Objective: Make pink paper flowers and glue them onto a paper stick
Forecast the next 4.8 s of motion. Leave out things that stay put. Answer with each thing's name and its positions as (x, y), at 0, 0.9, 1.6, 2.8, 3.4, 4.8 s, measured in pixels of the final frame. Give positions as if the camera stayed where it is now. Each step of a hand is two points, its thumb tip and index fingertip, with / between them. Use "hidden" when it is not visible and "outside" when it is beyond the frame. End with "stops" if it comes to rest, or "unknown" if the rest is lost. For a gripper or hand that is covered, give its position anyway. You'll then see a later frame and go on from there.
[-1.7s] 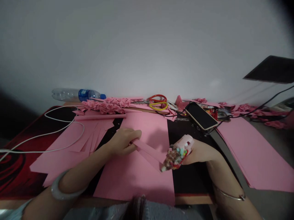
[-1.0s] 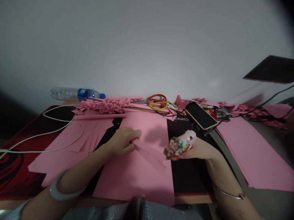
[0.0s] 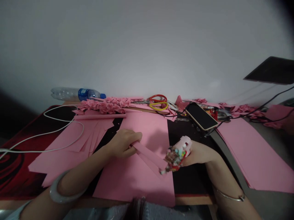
pale pink hot glue gun: (180, 152) (179, 134) (183, 132) (188, 135) stops
rolled pink paper stick: (143, 151) (137, 124) (141, 128) (145, 140) (146, 140) (150, 141)
left hand: (137, 144)/(133, 145) (131, 127)/(130, 126) (138, 132)/(137, 129) (143, 141)/(143, 142) (143, 142)/(144, 143) (146, 141)/(147, 142)
right hand: (177, 168)/(171, 164) (186, 143)/(177, 134) (191, 135)/(190, 123) (161, 143)/(159, 140) (162, 141)/(160, 143) (160, 140)/(160, 146)

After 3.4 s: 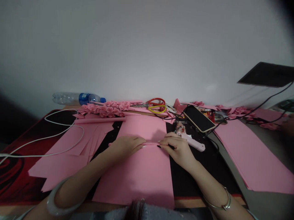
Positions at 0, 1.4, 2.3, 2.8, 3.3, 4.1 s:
rolled pink paper stick: (145, 143) (149, 143) (151, 144) (145, 132) (148, 133) (147, 134)
left hand: (142, 144)/(144, 145) (145, 143)/(146, 145) (148, 143)/(148, 146) (137, 132)/(134, 134) (135, 133)/(134, 126) (136, 134)/(137, 133)
right hand: (161, 144)/(159, 146) (158, 143)/(158, 149) (156, 143)/(157, 148) (171, 135)/(173, 138) (172, 136)/(173, 138) (171, 138)/(167, 143)

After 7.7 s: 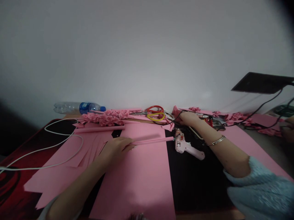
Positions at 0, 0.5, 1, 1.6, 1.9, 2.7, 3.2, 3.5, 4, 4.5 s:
rolled pink paper stick: (142, 142) (141, 141) (141, 141) (141, 141) (141, 141) (134, 133) (133, 136) stops
translucent glue stick: hidden hidden hidden hidden (188, 119) (201, 132) (173, 148) (159, 145) (155, 138) (158, 144)
left hand: (133, 144)/(129, 150) (133, 143)/(128, 149) (132, 143)/(128, 149) (132, 143)/(130, 147) (133, 143)/(130, 147) (127, 139)/(128, 141) (141, 150)/(145, 145) (149, 158)/(150, 167) (144, 151)/(144, 160) (152, 159)/(149, 171)
right hand: (180, 121)/(178, 116) (181, 123)/(179, 121) (176, 119)/(177, 118) (177, 119)/(177, 119) (182, 112)/(184, 121) (204, 109)/(202, 110) (170, 135)/(172, 135) (163, 132)/(169, 134) (187, 122)/(185, 132) (153, 151)/(159, 158)

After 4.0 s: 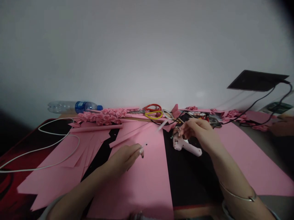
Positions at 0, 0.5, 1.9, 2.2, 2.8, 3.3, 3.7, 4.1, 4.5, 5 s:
pale pink hot glue gun: (182, 144) (182, 144) (194, 123) (189, 116) (169, 128) (166, 130) (164, 130) (162, 131) (167, 129) (167, 130)
translucent glue stick: (153, 136) (156, 141) (149, 130) (150, 133) (125, 139) (121, 171) (132, 172) (131, 171) (127, 176) (128, 177)
left hand: (142, 150)/(142, 158) (149, 156)/(147, 169) (144, 148)/(144, 154) (144, 150)/(137, 160) (143, 149)/(144, 153) (141, 152)/(148, 152) (145, 155)/(154, 152) (145, 151)/(153, 148) (142, 159)/(151, 157) (142, 161)/(150, 157)
right hand: (184, 120)/(183, 129) (150, 149)/(156, 156) (198, 135)/(194, 132) (186, 125)/(185, 121) (170, 135)/(170, 128) (167, 137)/(167, 130) (167, 138)/(165, 131) (165, 139)/(163, 130) (171, 136)/(171, 126) (171, 137)/(170, 127)

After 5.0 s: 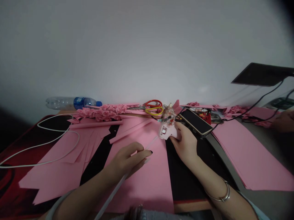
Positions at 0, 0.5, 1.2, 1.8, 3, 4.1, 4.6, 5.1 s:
translucent glue stick: (129, 172) (130, 173) (134, 179) (138, 170) (138, 172) (146, 141) (146, 142) (134, 153)
left hand: (143, 156)/(151, 153) (143, 164)/(149, 158) (151, 170)/(153, 163) (151, 155)/(157, 150) (146, 152)/(157, 151) (145, 142)/(147, 144) (145, 142)/(147, 146) (151, 136)/(150, 138)
right hand: (172, 133)/(172, 123) (173, 134)/(173, 124) (170, 135)/(172, 124) (166, 135)/(164, 128) (173, 134)/(177, 122) (168, 139)/(170, 124) (163, 143)/(168, 130) (170, 131)/(170, 130)

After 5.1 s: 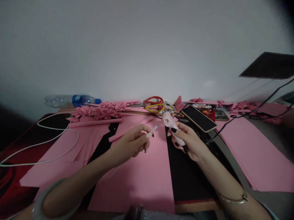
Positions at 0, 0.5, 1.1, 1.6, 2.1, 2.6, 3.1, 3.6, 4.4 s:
pale pink hot glue gun: (170, 124) (168, 123) (171, 123) (168, 128) (169, 127) (168, 127) (169, 128) (169, 129) (163, 129)
translucent glue stick: (132, 152) (136, 151) (135, 154) (128, 159) (129, 160) (129, 160) (129, 160) (131, 160) (136, 170)
left hand: (151, 135)/(150, 137) (156, 133)/(156, 135) (152, 137)/(154, 141) (150, 139)/(147, 145) (150, 141)/(148, 145) (149, 140)/(148, 144) (150, 141)/(151, 146) (149, 140)/(148, 142) (156, 142)/(155, 142)
right hand: (171, 129)/(171, 128) (171, 126)/(169, 127) (170, 136)/(171, 128) (167, 141)/(172, 136) (167, 140)/(172, 136) (167, 140)/(171, 135) (168, 140)/(174, 130) (166, 140)/(174, 140) (167, 139)/(167, 128)

